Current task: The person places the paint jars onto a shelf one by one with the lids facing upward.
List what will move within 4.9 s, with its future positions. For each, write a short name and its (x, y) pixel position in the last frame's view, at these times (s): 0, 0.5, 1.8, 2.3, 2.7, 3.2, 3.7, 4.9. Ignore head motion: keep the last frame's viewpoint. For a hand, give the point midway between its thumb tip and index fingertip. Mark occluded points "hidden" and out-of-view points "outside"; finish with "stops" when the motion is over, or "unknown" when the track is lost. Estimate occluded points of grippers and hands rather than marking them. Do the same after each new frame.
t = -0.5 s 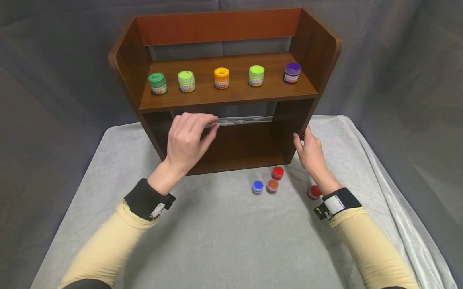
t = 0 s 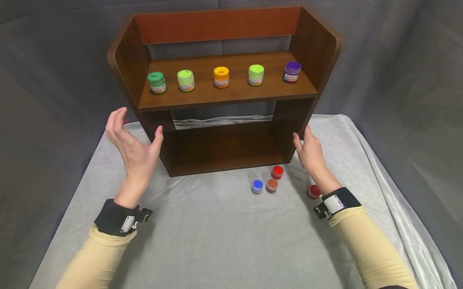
dark blue paint jar: (257, 186) (257, 186) (257, 186) (257, 186) (257, 186) (257, 186) (257, 186) (264, 156)
left hand: (152, 119) (160, 129) (162, 132) stops
right hand: (294, 131) (293, 131) (292, 142) (277, 158) (258, 174) (254, 185) (253, 186) (261, 156)

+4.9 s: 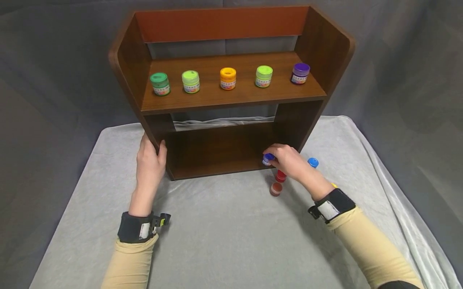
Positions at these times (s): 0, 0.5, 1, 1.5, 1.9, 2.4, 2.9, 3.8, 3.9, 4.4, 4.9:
dark blue paint jar: (268, 159) (272, 144) (274, 142) (275, 141) hidden hidden hidden hidden hidden hidden (278, 138)
right hand: (265, 158) (270, 145) (272, 141) (273, 141) (274, 141) (274, 142) (274, 141) (274, 142) (274, 142) (272, 137) (269, 138)

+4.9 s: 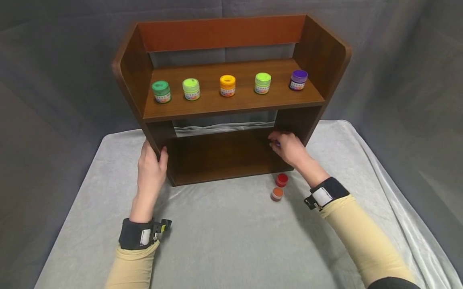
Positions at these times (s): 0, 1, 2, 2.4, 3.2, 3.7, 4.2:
brown paint jar: (277, 193) (276, 193) (274, 189) (271, 178) (266, 159) (263, 153) (259, 152)
right hand: (269, 142) (275, 193) (274, 190) (267, 178) (263, 158) (260, 153) (257, 152)

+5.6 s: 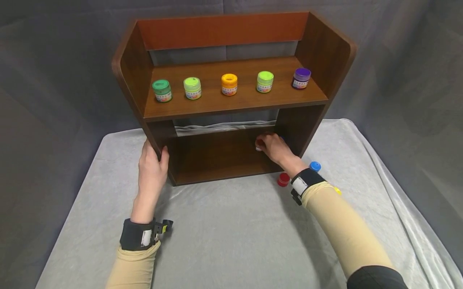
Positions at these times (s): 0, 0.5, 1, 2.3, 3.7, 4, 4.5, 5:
red paint jar: (284, 180) (284, 180) (284, 180) (284, 180) (283, 179) (283, 179) (278, 176) (274, 177)
right hand: (257, 145) (258, 145) (258, 145) (265, 148) (282, 179) (281, 179) (274, 174) (270, 176)

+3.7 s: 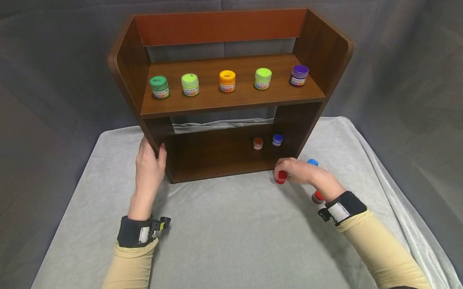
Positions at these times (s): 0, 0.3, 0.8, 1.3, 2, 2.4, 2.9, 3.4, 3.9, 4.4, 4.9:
red paint jar: (281, 177) (281, 177) (276, 174) (272, 174) (270, 173) (269, 177) (267, 173) (261, 167) (256, 162) (250, 156) (243, 154)
right hand: (280, 177) (279, 177) (272, 172) (268, 174) (265, 175) (266, 179) (263, 175) (258, 168) (253, 162) (249, 156) (242, 153)

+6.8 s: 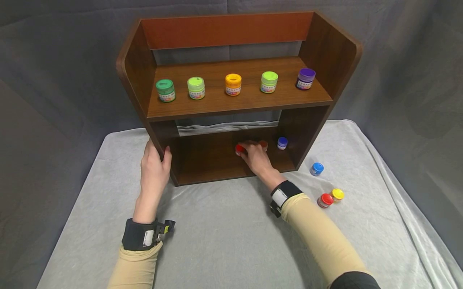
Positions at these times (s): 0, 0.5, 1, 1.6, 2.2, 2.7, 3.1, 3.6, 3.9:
right hand: (240, 149) (241, 148) (241, 149) (242, 147) (248, 144) (254, 153) (264, 167) (287, 174) (301, 175)

